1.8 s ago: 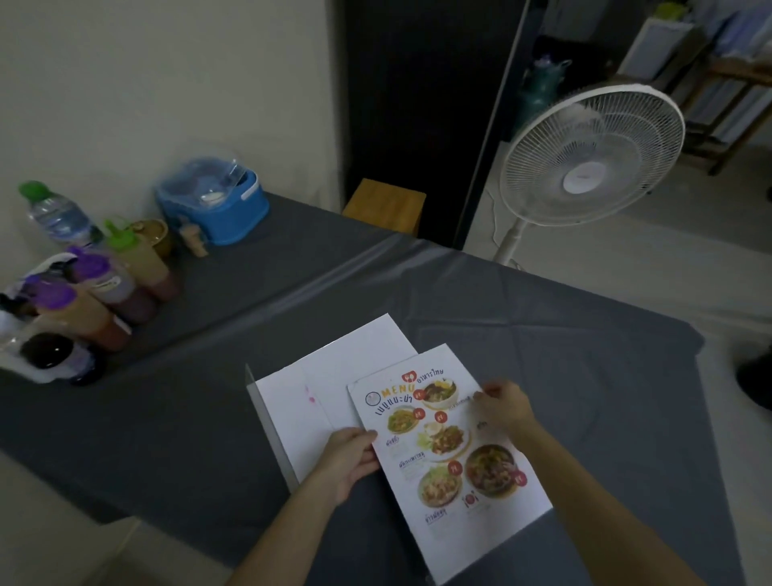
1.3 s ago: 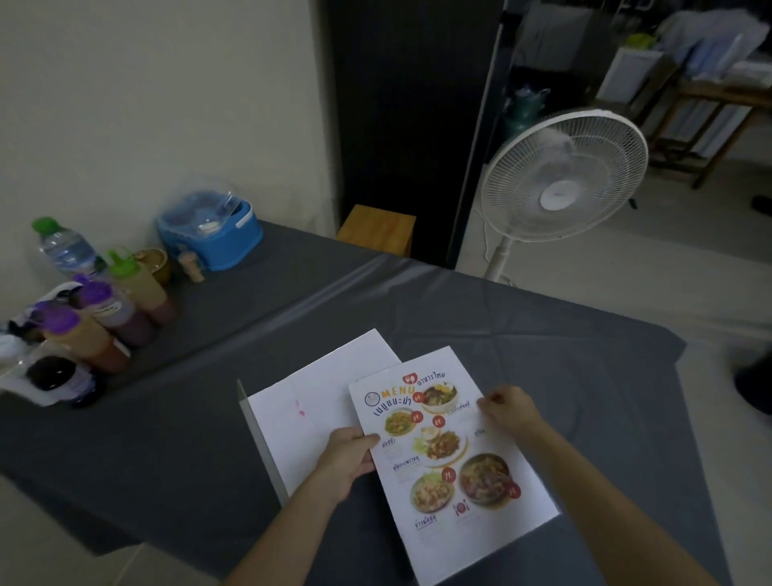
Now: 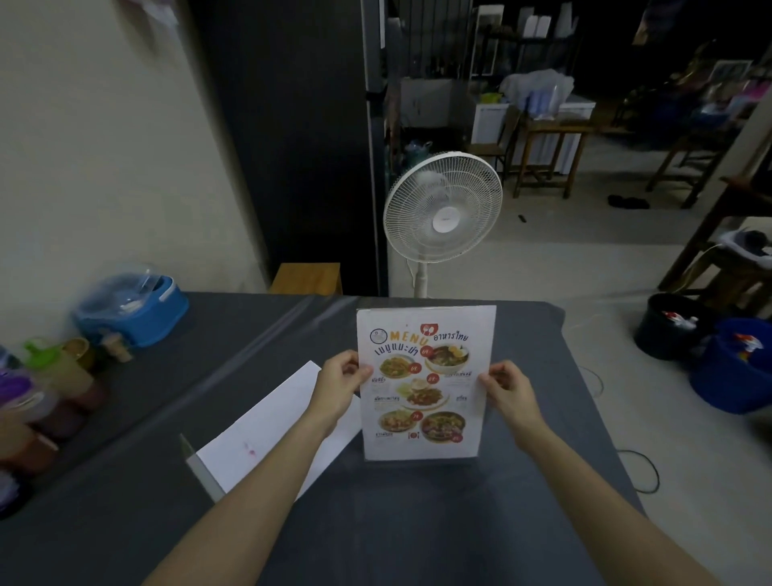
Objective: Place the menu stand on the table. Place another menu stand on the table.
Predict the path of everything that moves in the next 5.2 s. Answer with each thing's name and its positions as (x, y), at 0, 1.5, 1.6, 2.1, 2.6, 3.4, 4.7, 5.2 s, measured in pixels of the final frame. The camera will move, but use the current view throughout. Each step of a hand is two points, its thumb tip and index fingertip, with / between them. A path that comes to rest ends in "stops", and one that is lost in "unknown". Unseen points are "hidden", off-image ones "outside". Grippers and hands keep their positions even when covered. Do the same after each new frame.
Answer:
left hand: (366, 368)/(369, 370) (361, 411)/(353, 410) (351, 429)/(341, 419) (274, 466)/(270, 443) (205, 466)/(205, 444) (227, 429)/(222, 423) (257, 421)/(257, 397) (258, 428)/(257, 412)
right hand: (484, 378)/(486, 382) (482, 421)/(487, 415) (484, 448)/(490, 440) (361, 501)/(378, 464) (273, 494)/(294, 463) (298, 454)/(321, 443) (326, 444)/(324, 450) (331, 439)/(321, 439)

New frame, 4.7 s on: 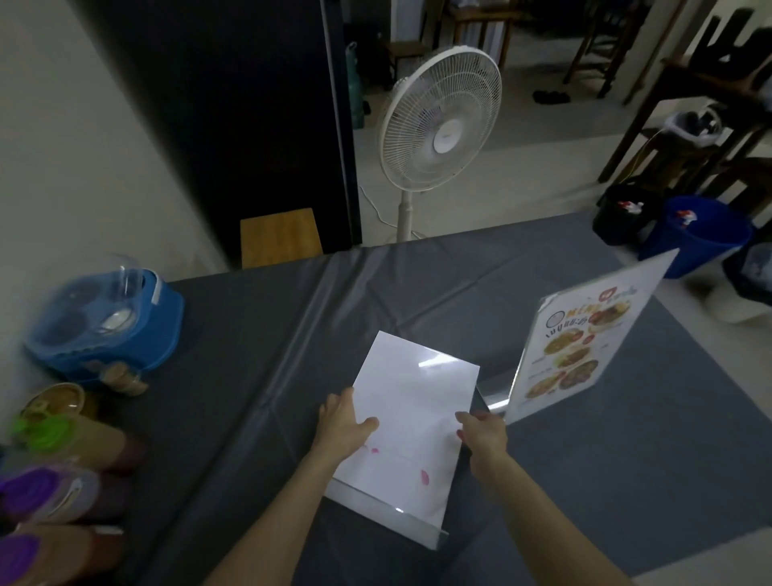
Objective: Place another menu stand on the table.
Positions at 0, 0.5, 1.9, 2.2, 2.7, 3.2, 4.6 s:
Chinese food menu stand: (407, 429) (404, 430) (390, 412) (402, 395) (411, 390) (408, 399) (288, 303)
left hand: (375, 417)/(351, 389) (390, 426)/(364, 407) (333, 398)/(336, 398) (330, 380)/(336, 372) (340, 370)/(348, 360) (339, 383)/(346, 374) (211, 275)/(212, 274)
right hand: (460, 417)/(458, 423) (468, 411)/(465, 415) (443, 348)/(440, 341) (456, 340)/(453, 329) (470, 341)/(466, 338) (467, 358)/(465, 354) (347, 248)/(347, 250)

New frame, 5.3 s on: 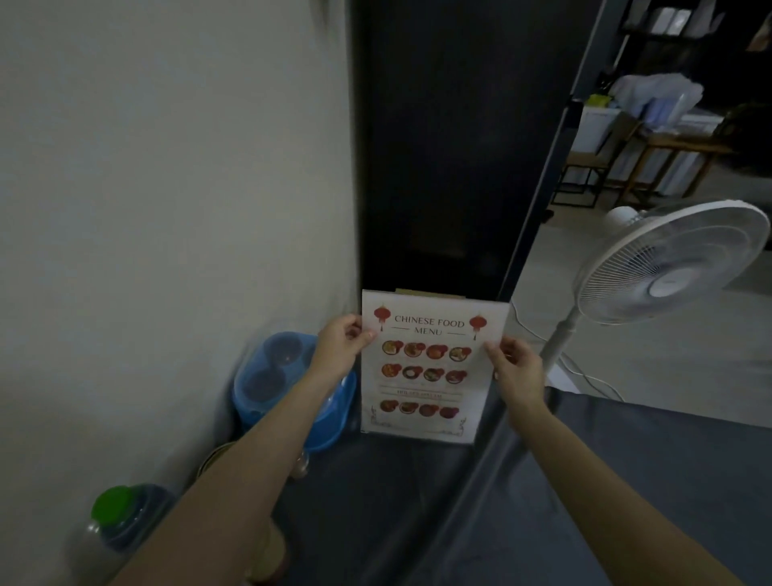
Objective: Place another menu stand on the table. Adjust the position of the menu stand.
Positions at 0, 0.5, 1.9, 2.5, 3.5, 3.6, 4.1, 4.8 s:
left hand: (373, 332)/(373, 330) (375, 326)/(377, 327) outside/(503, 533) outside outside outside outside outside
right hand: (490, 344)/(489, 341) (488, 338)/(487, 338) outside/(602, 570) outside outside outside outside outside

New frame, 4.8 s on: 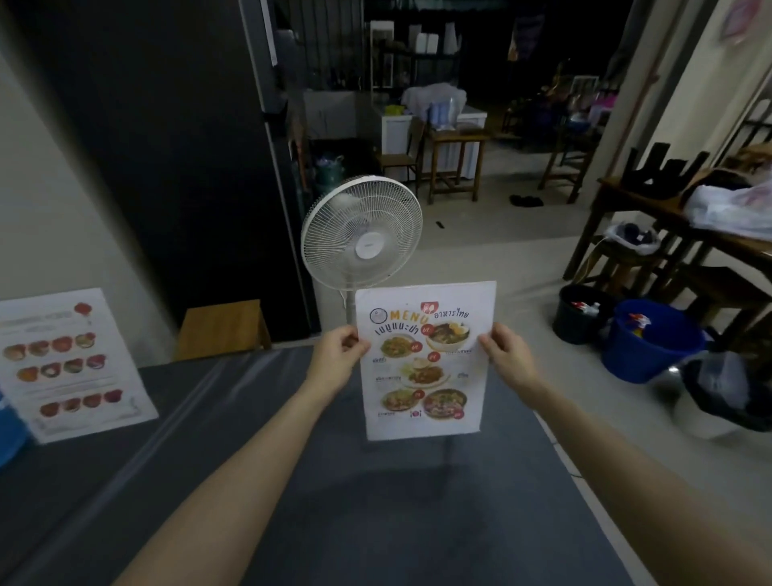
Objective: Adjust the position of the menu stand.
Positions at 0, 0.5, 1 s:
Thai food menu stand: (425, 362) (446, 315) (449, 310)
left hand: (367, 343)/(369, 343) (402, 306)/(403, 302) (409, 298)/(410, 299)
right hand: (482, 334)/(478, 338) (490, 292)/(485, 294) (490, 290)/(485, 292)

